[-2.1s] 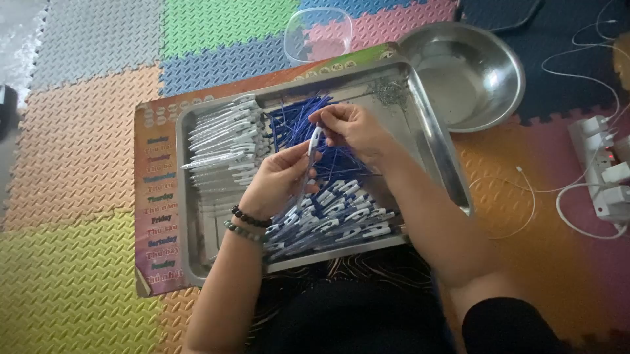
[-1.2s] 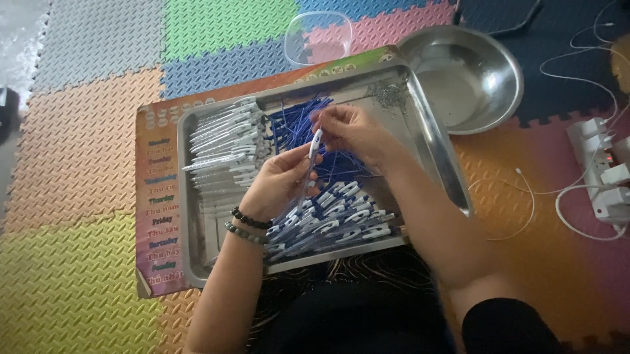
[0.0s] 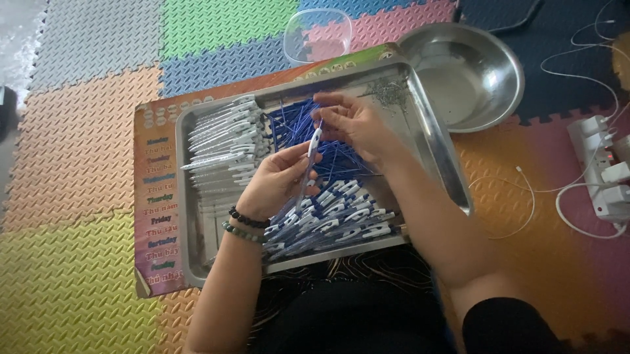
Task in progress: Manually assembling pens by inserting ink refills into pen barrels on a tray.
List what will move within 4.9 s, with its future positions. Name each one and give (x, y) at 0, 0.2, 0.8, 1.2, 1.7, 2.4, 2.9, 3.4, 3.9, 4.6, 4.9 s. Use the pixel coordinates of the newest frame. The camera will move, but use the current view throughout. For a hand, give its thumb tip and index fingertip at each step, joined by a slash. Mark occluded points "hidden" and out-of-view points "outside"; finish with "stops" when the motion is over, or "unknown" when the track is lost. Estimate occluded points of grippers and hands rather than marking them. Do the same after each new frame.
clear pen barrel with white clip: (309, 165) (309, 165) (309, 166) (309, 166) (307, 165) (310, 168) (309, 168) (311, 168) (311, 168) (301, 171) (280, 156)
left hand: (304, 162)/(310, 142) (304, 163)/(311, 142) (304, 162)/(311, 142) (305, 164)/(311, 143) (303, 161)/(311, 141) (304, 166)/(312, 142) (304, 166)/(312, 143) (308, 167)/(315, 144) (306, 167)/(313, 143) (298, 160)/(303, 136) (283, 144)/(292, 135)
right hand: (321, 110)/(318, 98) (318, 118)/(319, 115) (327, 112)/(321, 88) (320, 118)/(321, 112) (325, 118)/(321, 97) (328, 114)/(324, 91) (326, 119)/(326, 94) (320, 113)/(328, 114) (324, 109)/(325, 114) (313, 121)/(321, 115) (310, 119)/(294, 135)

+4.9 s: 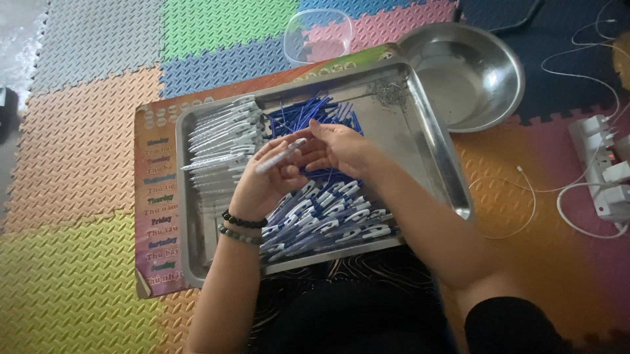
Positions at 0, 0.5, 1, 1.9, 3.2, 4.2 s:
clear pen barrel with white clip: (281, 156) (269, 157) (266, 144) (263, 160) hidden hidden
blue ink refill: hidden (310, 128) (316, 134) (395, 81) (402, 65) (396, 67)
left hand: (283, 144)/(293, 135) (272, 143)/(283, 135) (267, 143)/(279, 137) (269, 144)/(276, 136) (252, 158)/(236, 130) (259, 225)/(251, 218)
right hand: (311, 119)/(295, 135) (326, 110)/(314, 114) (326, 112)/(317, 126) (405, 68)/(384, 72) (395, 61)/(383, 68) (390, 64)/(376, 74)

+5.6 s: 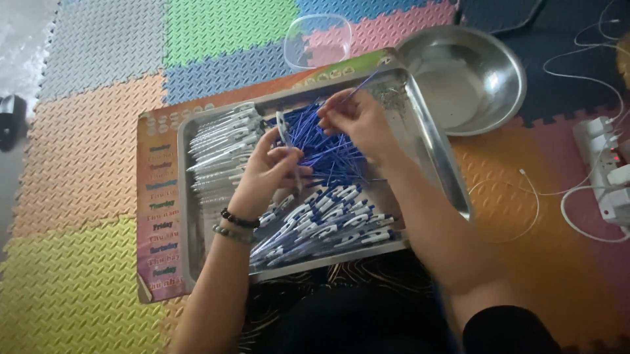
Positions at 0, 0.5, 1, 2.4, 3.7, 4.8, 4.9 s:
blue ink refill: (351, 93) (324, 126) (322, 135) hidden hidden hidden hidden
clear pen barrel with white clip: (290, 150) (294, 159) (293, 160) (295, 162) (305, 170) stops
left hand: (292, 156)/(280, 129) (295, 159)/(286, 132) (294, 160)/(284, 134) (295, 160)/(288, 138) (305, 175)/(308, 151) stops
right hand: (330, 111)/(329, 105) (297, 142)/(302, 135) (296, 150)/(302, 142) (314, 145)/(331, 114) (310, 121)/(311, 126) (320, 120)/(312, 101) (320, 118)/(311, 104)

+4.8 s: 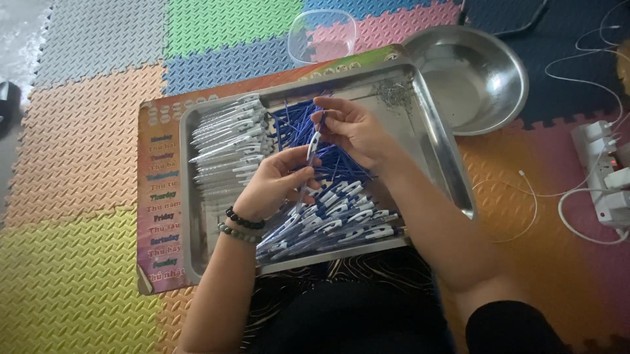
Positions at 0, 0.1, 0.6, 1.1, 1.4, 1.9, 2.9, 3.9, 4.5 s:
clear pen barrel with white clip: (308, 167) (308, 168) (307, 169) (307, 169) (307, 169) (306, 169) (279, 169) (250, 162) (211, 143)
blue ink refill: hidden hidden hidden hidden hidden hidden hidden (314, 125) (416, 77)
left hand: (309, 171)/(313, 147) (308, 172)/(312, 147) (308, 174)/(312, 148) (308, 173)/(311, 149) (307, 174)/(311, 148) (308, 174)/(310, 148) (282, 154)/(291, 145) (248, 144)/(265, 144) (211, 153)/(211, 134)
right hand: (324, 116)/(317, 97) (325, 114)/(316, 100) (318, 125)/(316, 110) (318, 124)/(318, 115) (318, 124)/(315, 113) (320, 123)/(315, 106) (310, 130)/(293, 139) (326, 114)/(316, 119) (418, 72)/(412, 76)

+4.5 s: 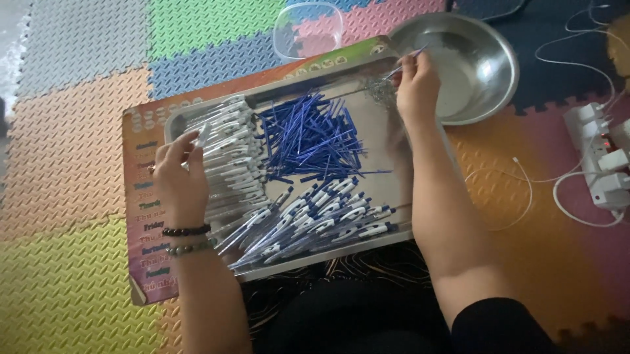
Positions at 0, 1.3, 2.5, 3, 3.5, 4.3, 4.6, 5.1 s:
clear pen barrel with white clip: (197, 144) (201, 158) stops
blue ink refill: (406, 64) (352, 78) (313, 125) (307, 142) hidden hidden hidden hidden
clear pen barrel with white clip: hidden (248, 182) (284, 153) (286, 154) (288, 160) (296, 175) (296, 176) (295, 181)
left hand: (198, 153)/(197, 134) (259, 191)/(255, 180) (285, 153)/(270, 123) (287, 154)/(273, 126) (288, 157)/(279, 129) (298, 178)/(301, 148) (297, 178)/(301, 147) (296, 168)/(297, 141)
right hand: (407, 59)/(402, 63) (325, 98)/(333, 96) (285, 142)/(288, 134) (283, 149)/(283, 137) (298, 137)/(327, 105) (310, 108)/(304, 113) (321, 96)/(311, 96) (301, 122)/(292, 126)

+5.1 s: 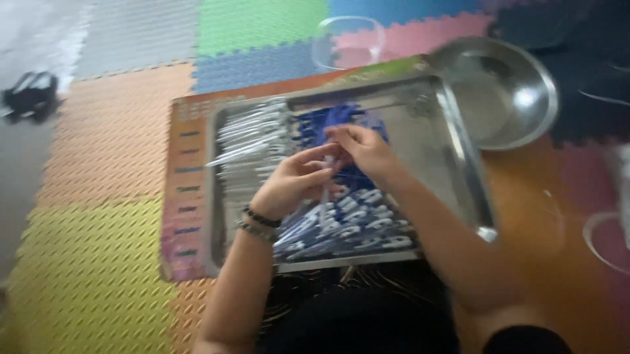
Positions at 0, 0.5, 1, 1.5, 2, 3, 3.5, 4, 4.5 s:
clear pen barrel with white clip: (326, 185) (320, 169) (325, 183) (303, 181) (291, 175) hidden hidden hidden hidden
blue ink refill: hidden hidden hidden (335, 142) (441, 80) (418, 79) (396, 89) (370, 101) (358, 119)
clear pen barrel with white clip: hidden hidden hidden hidden hidden hidden (261, 226) (300, 173) (311, 156)
left hand: (329, 172)/(332, 147) (317, 153)/(325, 147) (322, 159)/(330, 143) (311, 155)/(322, 145) (297, 151)/(310, 133) (283, 177)/(291, 178) (266, 227)/(267, 224) (300, 164)/(299, 145) (308, 151)/(306, 132)
right hand: (338, 128)/(328, 131) (336, 147)/(329, 144) (340, 140)/(334, 139) (347, 125)/(344, 126) (437, 78)/(438, 80) (414, 78)/(416, 78) (391, 87)/(390, 87) (346, 120)/(352, 116) (331, 131)/(338, 127)

